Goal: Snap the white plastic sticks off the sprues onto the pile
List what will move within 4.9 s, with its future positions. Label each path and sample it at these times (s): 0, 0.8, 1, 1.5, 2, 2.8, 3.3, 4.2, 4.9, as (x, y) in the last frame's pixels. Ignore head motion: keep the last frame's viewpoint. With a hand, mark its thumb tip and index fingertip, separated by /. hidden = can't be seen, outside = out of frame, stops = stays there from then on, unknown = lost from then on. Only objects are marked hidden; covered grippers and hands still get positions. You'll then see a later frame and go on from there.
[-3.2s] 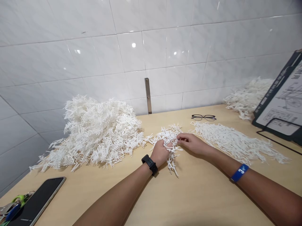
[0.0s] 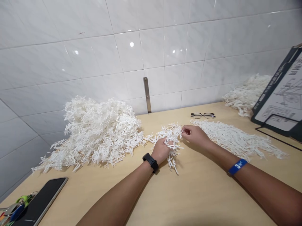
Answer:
left hand: (172, 142)/(169, 146) (174, 142)/(169, 147) (171, 143)/(166, 148) (166, 139)/(163, 146) (166, 139)/(162, 144) (171, 139)/(166, 146) (174, 140)/(167, 145) (167, 140)/(161, 144) (169, 140)/(162, 145)
right hand: (185, 134)/(185, 136) (186, 131)/(186, 133) (201, 125)/(198, 127) (193, 129)/(187, 131) (178, 140)/(180, 143) (184, 134)/(182, 136) (187, 132)/(187, 134) (184, 132)/(184, 137) (175, 136)/(177, 139)

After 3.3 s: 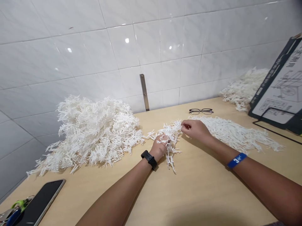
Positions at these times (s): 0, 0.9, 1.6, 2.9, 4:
white plastic sprue bunch: (170, 139) (168, 139) (168, 139) (166, 138) (163, 142)
left hand: (172, 137)/(166, 143) (166, 137)/(159, 141) (168, 138)/(161, 142) (164, 131)/(160, 131) (163, 133)/(164, 138)
right hand: (186, 128)/(186, 130) (182, 129)/(183, 134) (174, 133)/(175, 136) (174, 138)/(178, 142) (172, 140)/(175, 147)

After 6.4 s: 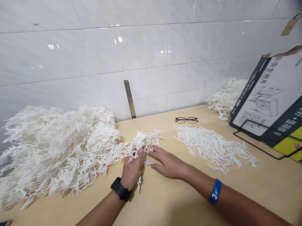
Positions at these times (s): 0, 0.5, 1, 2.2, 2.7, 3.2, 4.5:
white plastic sprue bunch: hidden (139, 151) (138, 148) (146, 155) (143, 159) (142, 158) (143, 164)
right hand: (151, 166)/(147, 153) (161, 155)/(155, 142) (159, 153)/(155, 145) (157, 153)/(157, 147) (149, 160)/(153, 165) (154, 155)/(153, 153) (143, 159)/(148, 162)

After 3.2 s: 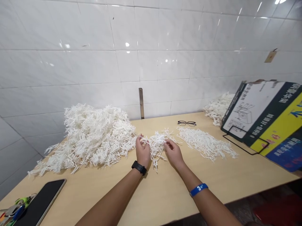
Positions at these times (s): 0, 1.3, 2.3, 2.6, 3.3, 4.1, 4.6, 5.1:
white plastic sprue bunch: (155, 146) (155, 150) (157, 160) (157, 159) (157, 159) (158, 158) (155, 153) (156, 156)
left hand: (148, 143)/(143, 136) (154, 145)/(157, 144) (162, 153)/(158, 156) (161, 150)/(155, 151) (156, 150)/(159, 147) (157, 147)/(157, 149) (152, 142)/(152, 144) (154, 146)/(156, 143)
right hand: (164, 143)/(163, 143) (155, 146)/(158, 149) (162, 152)/(162, 157) (176, 134)/(181, 140) (156, 149)/(161, 152) (162, 149)/(164, 152) (177, 134)/(182, 140) (159, 147)/(158, 147)

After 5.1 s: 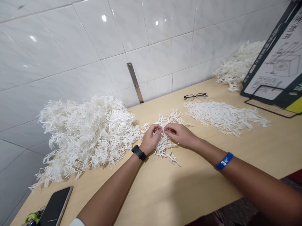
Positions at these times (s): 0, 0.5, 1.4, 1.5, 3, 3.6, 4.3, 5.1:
white plastic sprue bunch: (164, 144) (165, 143) (165, 145) (165, 145) (168, 142) (168, 147) (171, 148) (172, 149)
left hand: (160, 133)/(162, 129) (160, 137)/(163, 129) (162, 132)/(163, 133) (162, 132)/(162, 133) (162, 131)/(164, 133) (165, 138)/(164, 139) (162, 132)/(162, 136) (162, 129)/(160, 132)
right hand: (166, 133)/(165, 133) (165, 135)/(163, 134) (165, 134)/(165, 136) (164, 135)/(164, 137) (165, 132)/(171, 137) (166, 140)/(165, 142) (164, 135)/(172, 137) (163, 134)/(171, 136)

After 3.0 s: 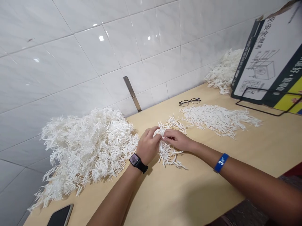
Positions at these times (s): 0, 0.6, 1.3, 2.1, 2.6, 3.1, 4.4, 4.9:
white plastic sprue bunch: (167, 149) (167, 154) (171, 155) (172, 155) (172, 156) (172, 154) (169, 155) (168, 154)
left hand: (160, 139)/(162, 140) (163, 145)/(163, 147) (161, 140)/(161, 143) (160, 137)/(159, 139) (164, 141)/(163, 143) (167, 146)/(164, 146) (168, 146)/(163, 143) (159, 135)/(159, 143)
right hand: (163, 140)/(169, 144) (165, 147)/(164, 149) (163, 143)/(171, 144) (162, 141)/(170, 143) (164, 140)/(164, 144) (193, 113)/(192, 117) (165, 141)/(167, 144) (163, 141)/(172, 145)

